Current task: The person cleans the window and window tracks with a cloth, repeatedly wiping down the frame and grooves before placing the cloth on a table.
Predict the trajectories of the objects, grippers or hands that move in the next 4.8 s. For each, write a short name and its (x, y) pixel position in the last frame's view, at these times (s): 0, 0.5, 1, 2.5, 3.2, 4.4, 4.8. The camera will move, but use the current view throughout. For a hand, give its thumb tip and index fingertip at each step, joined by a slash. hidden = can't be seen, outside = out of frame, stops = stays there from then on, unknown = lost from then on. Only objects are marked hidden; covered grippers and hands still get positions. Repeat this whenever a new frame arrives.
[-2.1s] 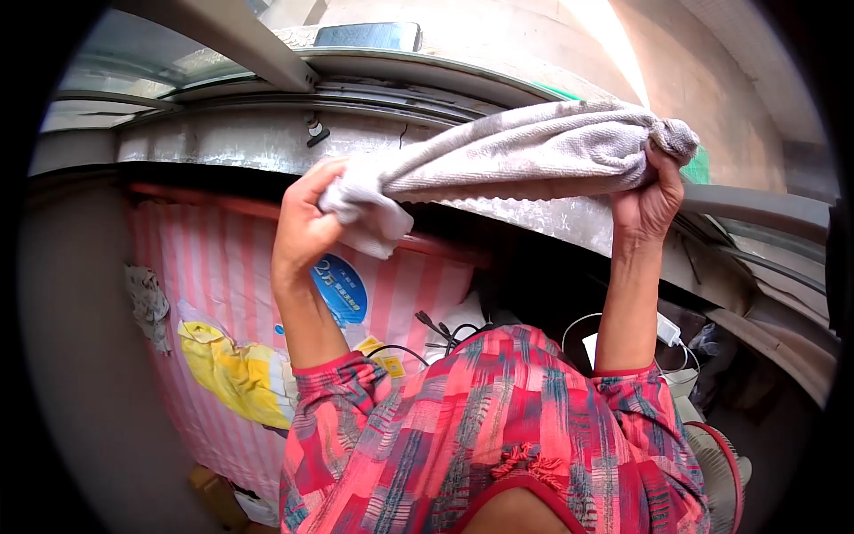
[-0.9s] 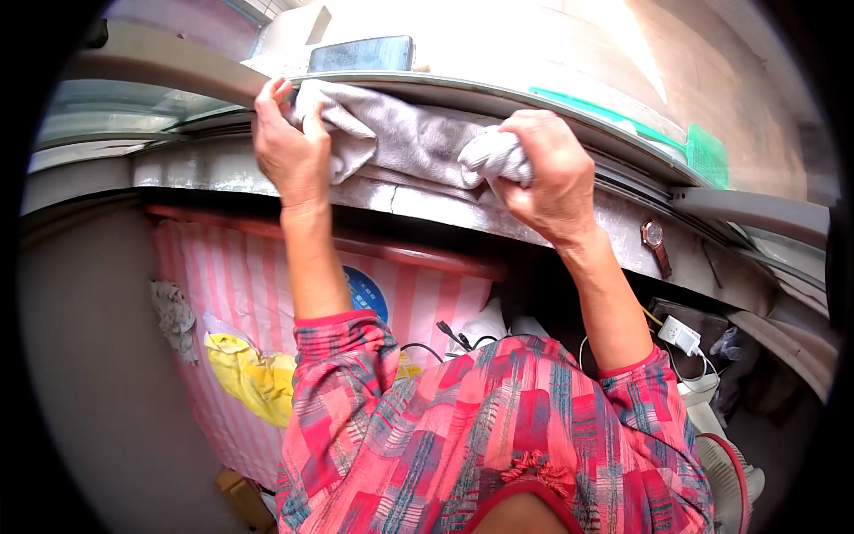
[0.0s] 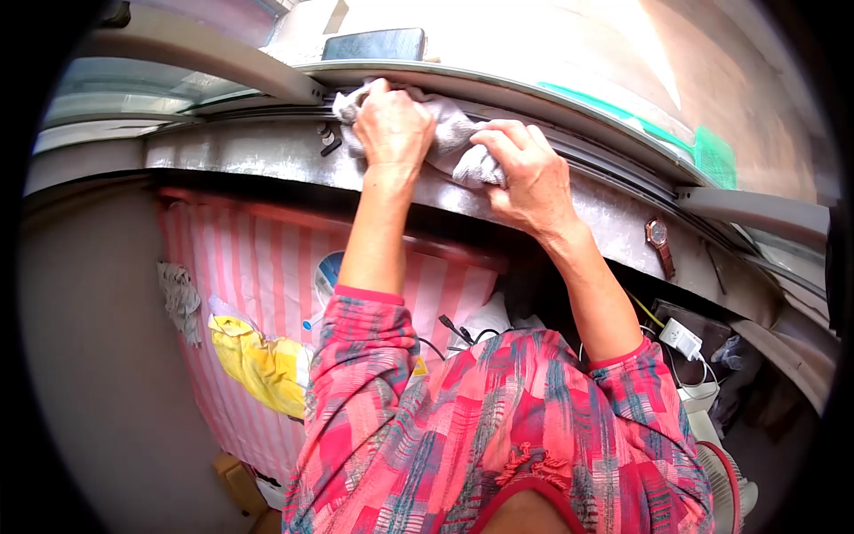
light grey cleaning cloth: (447, 131) (497, 148) (406, 143) (502, 211) (528, 229) (473, 247) (456, 231)
left hand: (406, 101)/(399, 104) (475, 112)/(461, 118) (354, 95)/(348, 95) (489, 117)/(483, 109) (464, 154)/(475, 137) (357, 259)/(365, 188) (362, 200)/(340, 181)
right hand: (498, 175)/(482, 141) (526, 188)/(519, 152) (462, 203)/(444, 168) (550, 253)/(559, 225) (590, 270)/(592, 245) (562, 288)/(592, 271) (546, 298)/(565, 278)

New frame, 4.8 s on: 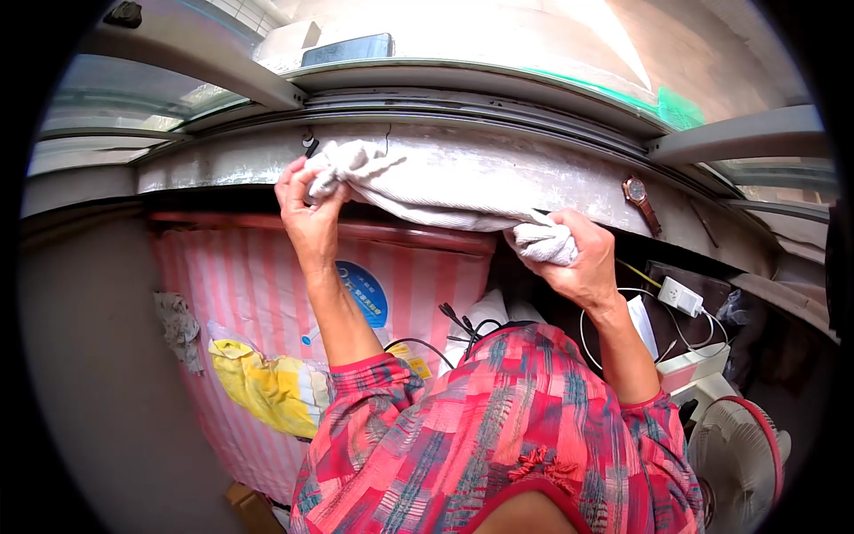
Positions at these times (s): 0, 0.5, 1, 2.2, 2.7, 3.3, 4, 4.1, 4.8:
light grey cleaning cloth: (434, 198) (410, 186) (408, 165) (429, 180) (473, 201) (533, 240) (493, 205) (493, 209) (496, 200)
left hand: (344, 185)/(323, 168) (321, 156)/(313, 145) (352, 92)/(341, 90) (365, 100)/(378, 84) (441, 105)/(451, 92) (560, 131)/(551, 124) (431, 102)/(430, 96) (443, 106)/(444, 102) (434, 93)/(431, 86)
right hand: (530, 252)/(545, 229) (504, 237)/(508, 207) (468, 235)/(479, 205) (493, 240)/(505, 215) (501, 253)/(513, 223) (552, 272)/(564, 239) (546, 279)/(561, 254) (539, 281)/(553, 255) (554, 279)/(566, 250)

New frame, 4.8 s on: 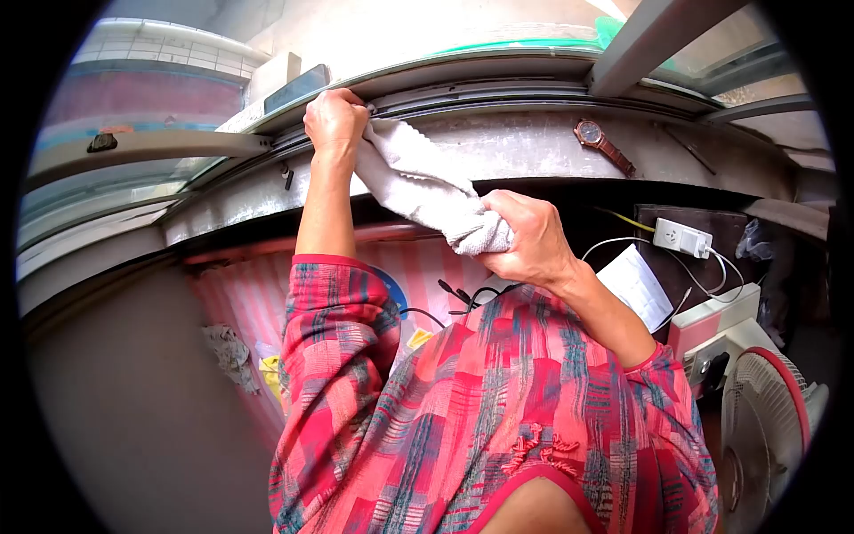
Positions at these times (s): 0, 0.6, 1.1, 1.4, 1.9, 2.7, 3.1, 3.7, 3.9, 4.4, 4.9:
light grey cleaning cloth: (420, 184) (440, 182) (478, 203) (423, 182) (487, 188) (437, 184) (497, 235) (556, 253) (543, 234) (536, 224) (518, 234)
left hand: (357, 108)/(356, 102) (383, 109)/(390, 91) (454, 113)/(462, 99) (364, 115)/(377, 108) (450, 100)/(464, 89) (359, 169)/(352, 153) (430, 217)/(430, 194) (530, 219)/(542, 224) (512, 215)/(511, 224) (506, 232)/(509, 227) (505, 245)/(498, 225)
right hand: (478, 244)/(484, 214) (493, 237)/(505, 206) (486, 240)/(492, 208) (474, 239)/(481, 205) (496, 221)/(502, 186) (484, 227)/(492, 193) (533, 279)/(539, 243) (563, 267)/(575, 250) (553, 250)/(560, 237) (541, 233)/(552, 222) (525, 250)/(530, 230)

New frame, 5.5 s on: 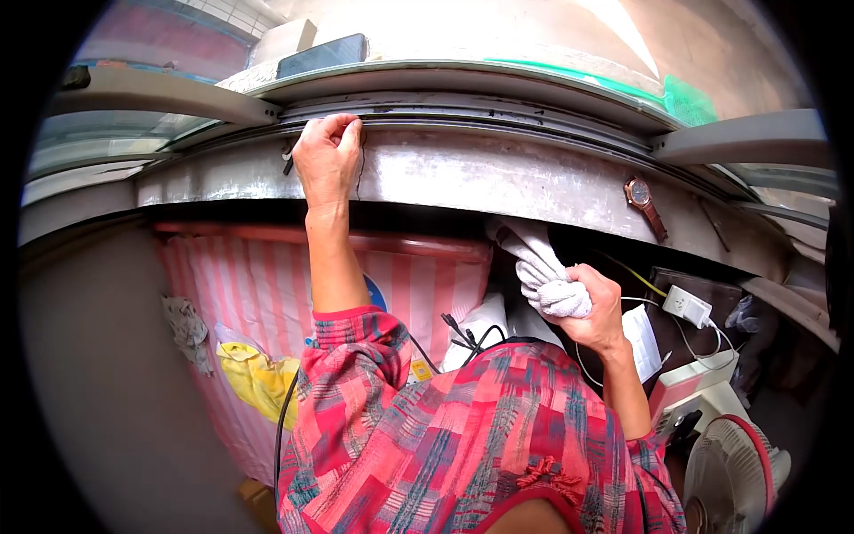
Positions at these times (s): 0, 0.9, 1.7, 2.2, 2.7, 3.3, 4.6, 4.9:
light grey cleaning cloth: (544, 271) (571, 309) (605, 373) (584, 301) (506, 247) (447, 185) (359, 207) (365, 218)
left hand: (356, 121)/(351, 116) (506, 229)/(500, 232) (560, 303)/(578, 287) (521, 306)/(535, 274) (328, 250)/(358, 209) (400, 224)/(410, 197) (324, 230)/(335, 201) (327, 236)/(335, 208)
right hand: (550, 306)/(564, 282) (572, 338)/(590, 303) (598, 395)/(618, 366) (639, 315)/(643, 291) (641, 247)/(633, 212) (515, 145)/(519, 96) (382, 116)/(387, 110) (406, 119)/(401, 109)

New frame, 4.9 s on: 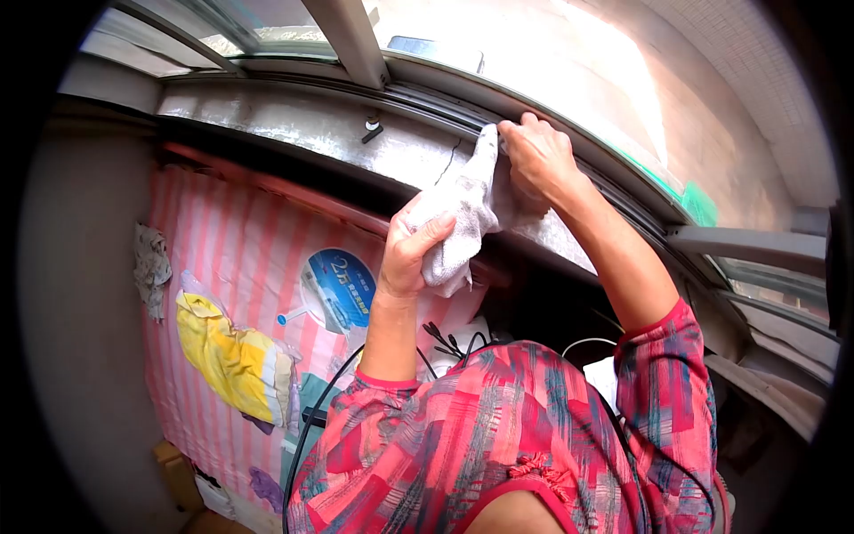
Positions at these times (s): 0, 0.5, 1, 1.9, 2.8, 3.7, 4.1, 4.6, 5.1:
light grey cleaning cloth: (464, 214) (525, 233) (560, 325) (568, 298) (547, 258) (539, 204) (524, 166) stops
left hand: (452, 216)/(458, 194) (497, 262)/(499, 248) (561, 325)/(554, 320) (532, 253)/(537, 245) (454, 210)/(494, 199) (508, 192)/(494, 167) (504, 112)/(505, 85) (513, 155)/(514, 146) (500, 149)/(492, 140)
right hand: (517, 147)/(512, 136) (585, 211)/(596, 194) (584, 335)/(599, 316) (611, 332)/(615, 327) (626, 281)/(626, 275) (582, 195)/(588, 180) (550, 180)/(557, 174) stops

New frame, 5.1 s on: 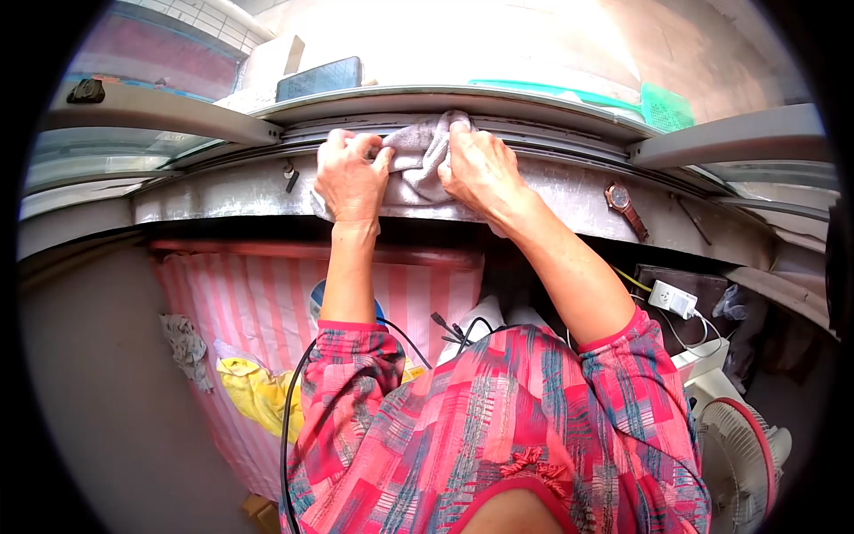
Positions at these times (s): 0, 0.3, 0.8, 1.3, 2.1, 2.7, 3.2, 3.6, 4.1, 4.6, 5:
light grey cleaning cloth: (416, 160) (414, 161) (427, 185) (433, 175) (557, 316) (554, 294) (544, 305) (621, 347) (663, 382) (647, 390) (646, 378)
left hand: (390, 150)/(377, 146) (387, 130)/(380, 126) (427, 136)/(426, 124) (423, 147)/(432, 150) (551, 294)/(553, 277) (538, 281)/(534, 269) (519, 254)/(517, 230) (465, 182)/(450, 174) (570, 288)/(565, 286) (534, 270)/(530, 258) (541, 284)/(536, 263)
right hand: (451, 161)/(465, 147) (450, 161)/(464, 147) (444, 152)/(452, 145) (439, 140)/(442, 148) (571, 308)/(569, 282) (584, 291)/(584, 286) (566, 323)/(561, 306) (656, 376)/(659, 348) (660, 427)/(667, 404) (636, 462)/(642, 443) (652, 428)/(661, 407)

